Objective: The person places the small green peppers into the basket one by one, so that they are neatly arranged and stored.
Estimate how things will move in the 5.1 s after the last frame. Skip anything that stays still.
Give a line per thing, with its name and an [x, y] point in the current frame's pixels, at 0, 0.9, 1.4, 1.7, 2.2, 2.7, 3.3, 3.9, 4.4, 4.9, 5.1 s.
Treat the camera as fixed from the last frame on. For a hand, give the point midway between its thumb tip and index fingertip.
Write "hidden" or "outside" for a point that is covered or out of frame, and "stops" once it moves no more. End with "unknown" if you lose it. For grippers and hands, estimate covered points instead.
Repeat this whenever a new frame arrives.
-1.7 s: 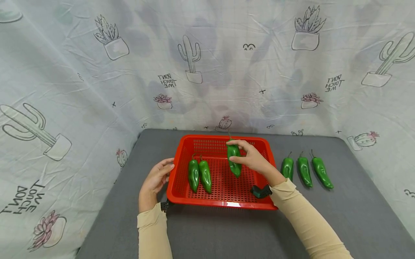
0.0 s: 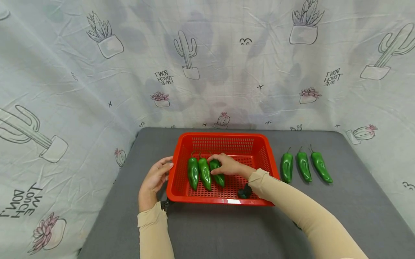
right hand: [207, 168] [206, 168] [205, 168] [205, 166] [210, 159] [216, 150] [240, 142] [275, 142] [291, 162] [295, 182] [294, 189]

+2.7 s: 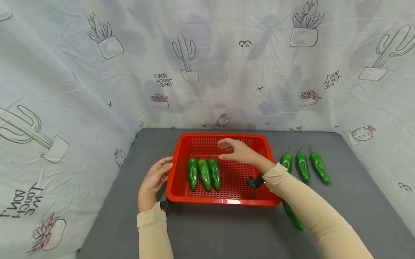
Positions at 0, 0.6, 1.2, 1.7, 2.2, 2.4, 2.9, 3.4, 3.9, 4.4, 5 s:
green pepper: [292, 212] [292, 212] [292, 212] [292, 212] [292, 212] [292, 212] [292, 212] [292, 208] [291, 206] [295, 200] [292, 182]
right hand: [216, 151] [239, 143] [274, 142] [290, 162] [294, 182] [293, 189] [286, 199] [284, 203] [283, 202] [290, 193] [289, 177]

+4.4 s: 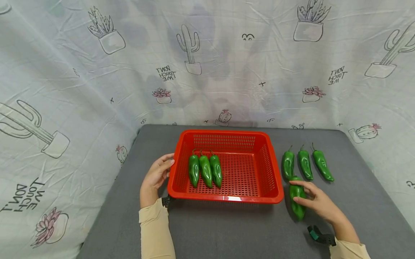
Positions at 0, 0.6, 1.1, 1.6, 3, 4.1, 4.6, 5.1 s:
green pepper: [297, 198] [295, 180] [287, 168] [275, 157] [236, 154] [226, 163] [228, 165] [227, 170]
right hand: [292, 191] [291, 175] [285, 163] [272, 152] [228, 149] [219, 159] [219, 162] [218, 165]

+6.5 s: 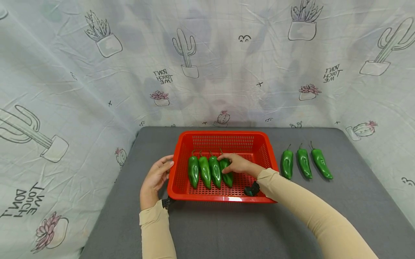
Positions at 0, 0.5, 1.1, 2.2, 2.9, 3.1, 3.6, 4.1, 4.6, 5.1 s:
right hand: [218, 167] [218, 162] [223, 150] [263, 134] [306, 144] [316, 146] [319, 154] [315, 158] stops

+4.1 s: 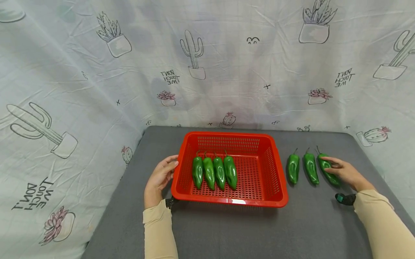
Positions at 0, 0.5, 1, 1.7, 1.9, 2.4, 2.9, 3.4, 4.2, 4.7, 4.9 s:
green pepper: [327, 168] [325, 168] [325, 169] [325, 162] [322, 157] [308, 149] [295, 146] [278, 146] [254, 150] [245, 157] [243, 159]
right hand: [322, 163] [318, 163] [319, 163] [320, 154] [318, 149] [307, 141] [293, 140] [275, 140] [247, 144] [238, 151] [236, 154]

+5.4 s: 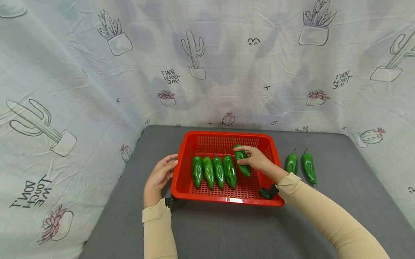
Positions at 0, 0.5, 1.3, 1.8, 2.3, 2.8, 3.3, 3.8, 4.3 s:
green pepper: [242, 160] [241, 166] [241, 170] [240, 171] [241, 171] stops
right hand: [235, 156] [234, 162] [235, 166] [235, 167] [235, 165] [236, 160] [238, 154] [243, 146] [271, 138]

